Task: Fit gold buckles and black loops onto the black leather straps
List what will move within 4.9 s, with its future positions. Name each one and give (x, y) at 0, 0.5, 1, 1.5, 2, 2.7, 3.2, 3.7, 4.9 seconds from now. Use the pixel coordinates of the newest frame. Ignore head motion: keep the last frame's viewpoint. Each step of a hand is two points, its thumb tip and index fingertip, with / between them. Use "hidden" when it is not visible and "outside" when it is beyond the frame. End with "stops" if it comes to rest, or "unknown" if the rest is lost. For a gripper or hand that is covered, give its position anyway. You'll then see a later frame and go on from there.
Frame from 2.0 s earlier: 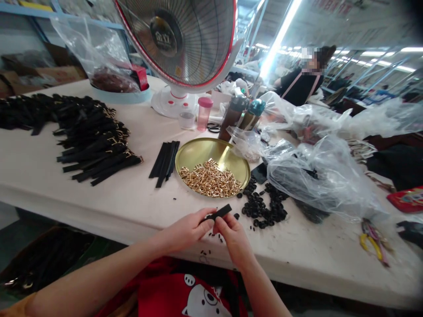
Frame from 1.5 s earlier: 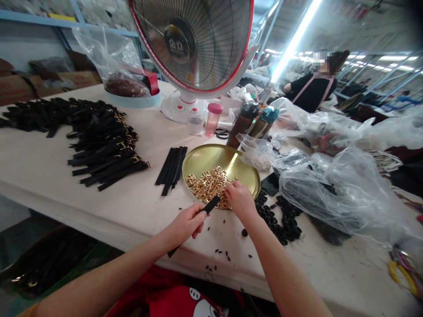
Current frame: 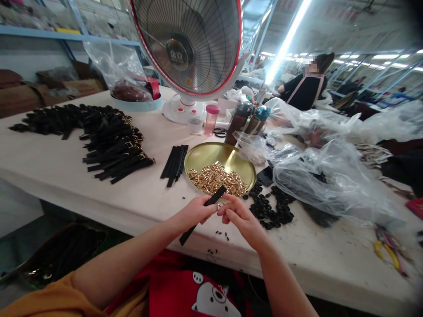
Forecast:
black leather strap: (204, 213) (205, 221) (213, 222) (210, 227) (221, 220) (215, 214) (213, 219) (211, 221) (216, 212)
gold buckle: (221, 208) (232, 210) (224, 211) (221, 219) hidden hidden hidden hidden hidden
left hand: (218, 209)/(216, 211) (219, 216)/(219, 223) (224, 221)/(223, 225) (223, 220)/(220, 225) (226, 220)/(217, 225) (227, 208)/(228, 202) (228, 210)/(225, 214) (224, 212)/(221, 217) (224, 213)/(223, 217)
right hand: (226, 208)/(222, 197) (235, 212)/(235, 206) (227, 215)/(226, 215) (229, 214)/(225, 221) (223, 221)/(223, 223) (240, 201)/(239, 204) (247, 195)/(247, 198) (244, 199)/(242, 201) (236, 212)/(234, 205)

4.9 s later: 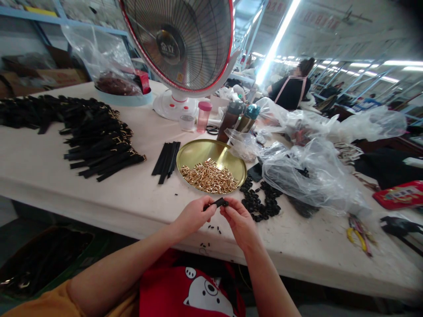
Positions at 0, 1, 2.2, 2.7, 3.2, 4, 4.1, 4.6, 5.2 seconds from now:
black leather strap: (209, 207) (210, 213) (213, 209) (216, 213) (212, 217) (213, 227) (213, 230) (217, 232) (219, 236)
gold buckle: hidden hidden (218, 207) (223, 211) (229, 216) (230, 226) (229, 231) (238, 232) (239, 239)
left hand: (217, 207)/(215, 212) (218, 212)/(220, 213) (216, 208)/(220, 201) (217, 211)/(215, 210) (214, 222)/(211, 220) (211, 227)/(212, 225) (212, 230)/(213, 228) (215, 231)/(221, 229) (216, 240)/(216, 248)
right hand: (227, 206)/(226, 199) (230, 203)/(227, 198) (223, 204)/(222, 197) (221, 208)/(215, 207) (228, 212)/(223, 215) (217, 225)/(218, 227) (219, 229)/(218, 230) (224, 229)/(226, 233) (227, 232)/(224, 231)

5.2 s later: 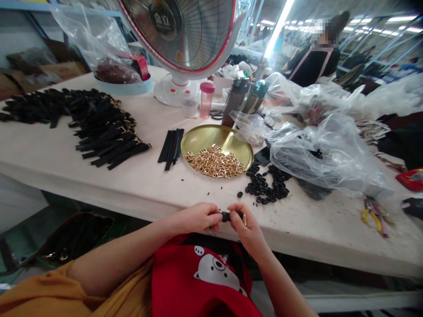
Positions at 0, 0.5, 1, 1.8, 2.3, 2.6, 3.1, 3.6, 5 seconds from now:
black leather strap: (223, 217) (221, 219) (220, 223) (222, 229) (224, 225) (222, 227) (221, 228) (223, 225) (206, 193)
gold buckle: (244, 218) (241, 220) (241, 224) (245, 228) (247, 225) (244, 228) (242, 227) hidden (228, 196)
left hand: (221, 219)/(221, 227) (223, 223)/(218, 229) (225, 223)/(218, 231) (224, 228)/(218, 238) (229, 225)/(218, 231) (228, 217)/(224, 231) (223, 235)/(220, 241) (227, 224)/(223, 234) (163, 147)/(160, 150)
right hand: (232, 212)/(229, 211) (229, 214)/(224, 210) (228, 216)/(222, 210) (231, 224)/(223, 215) (232, 219)/(225, 211) (229, 222)/(222, 214) (230, 221)/(224, 212) (228, 217)/(221, 209) (262, 194)/(259, 188)

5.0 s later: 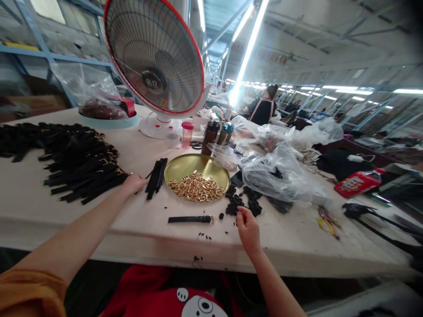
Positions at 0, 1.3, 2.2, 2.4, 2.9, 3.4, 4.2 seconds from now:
black leather strap: hidden (204, 230) (184, 208) (188, 213) (190, 248) (206, 234) (205, 230)
small black loop: hidden (232, 209) (212, 237) (216, 232) (217, 230) (214, 232) hidden
left hand: (149, 176)/(145, 179) (212, 221)/(216, 225) (183, 209)/(184, 202) (186, 213)/(185, 207) (205, 235)/(208, 239) (204, 233)/(199, 243) (201, 232)/(205, 218)
right hand: (240, 214)/(238, 208) (234, 205)/(233, 204) (213, 236)/(211, 234) (217, 230)/(215, 227) (219, 229)/(216, 226) (215, 231)/(215, 227) (206, 231)/(206, 230)

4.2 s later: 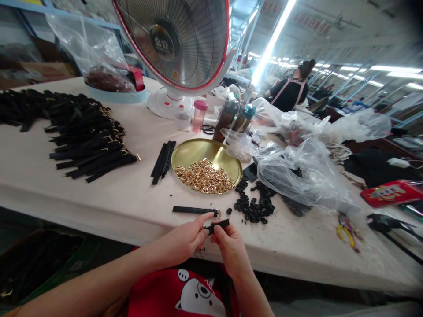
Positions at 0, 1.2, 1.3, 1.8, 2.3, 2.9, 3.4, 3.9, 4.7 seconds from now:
black leather strap: (211, 228) (199, 209) (200, 215) (198, 219) (204, 218) (204, 225) (205, 231) (207, 222) (211, 220)
gold buckle: hidden (212, 217) (211, 222) (210, 225) (209, 216) (206, 226) (209, 230) hidden hidden
left hand: (207, 231)/(213, 214) (212, 216)/(210, 216) (208, 222)/(207, 223) (207, 223)/(204, 225) (207, 222)/(207, 228) (208, 226)/(204, 234) (210, 237)/(205, 245) (214, 224)/(216, 224) (215, 222)/(213, 230)
right hand: (213, 230)/(212, 227) (215, 211)/(210, 216) (214, 214)/(210, 218) (215, 217)/(210, 225) (214, 215)/(215, 212) (213, 220)/(212, 225) (212, 228)/(214, 233) (231, 219)/(225, 217) (229, 216)/(226, 219)

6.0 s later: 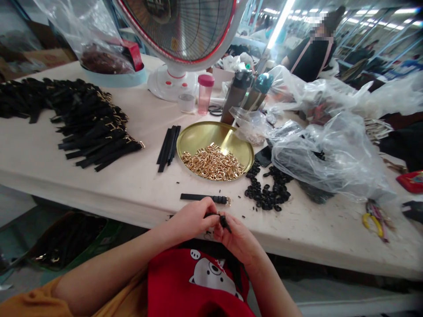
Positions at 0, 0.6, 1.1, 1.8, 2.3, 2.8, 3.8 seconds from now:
black leather strap: (221, 220) (217, 221) (217, 229) (219, 233) (218, 230) (216, 236) (216, 238)
gold buckle: hidden (235, 217) (238, 227) (239, 229) (240, 227) (237, 236) (236, 237)
left hand: (219, 217)/(215, 216) (218, 229)/(218, 224) (218, 234)/(215, 231) (221, 232)/(225, 235) (216, 239)/(226, 226) (216, 246)/(224, 227) (217, 244)/(209, 251)
right hand: (224, 216)/(219, 218) (227, 214)/(233, 219) (222, 223)/(226, 220) (226, 228)/(228, 229) (227, 227)/(229, 229) (222, 232)/(225, 234) (223, 233)/(225, 236)

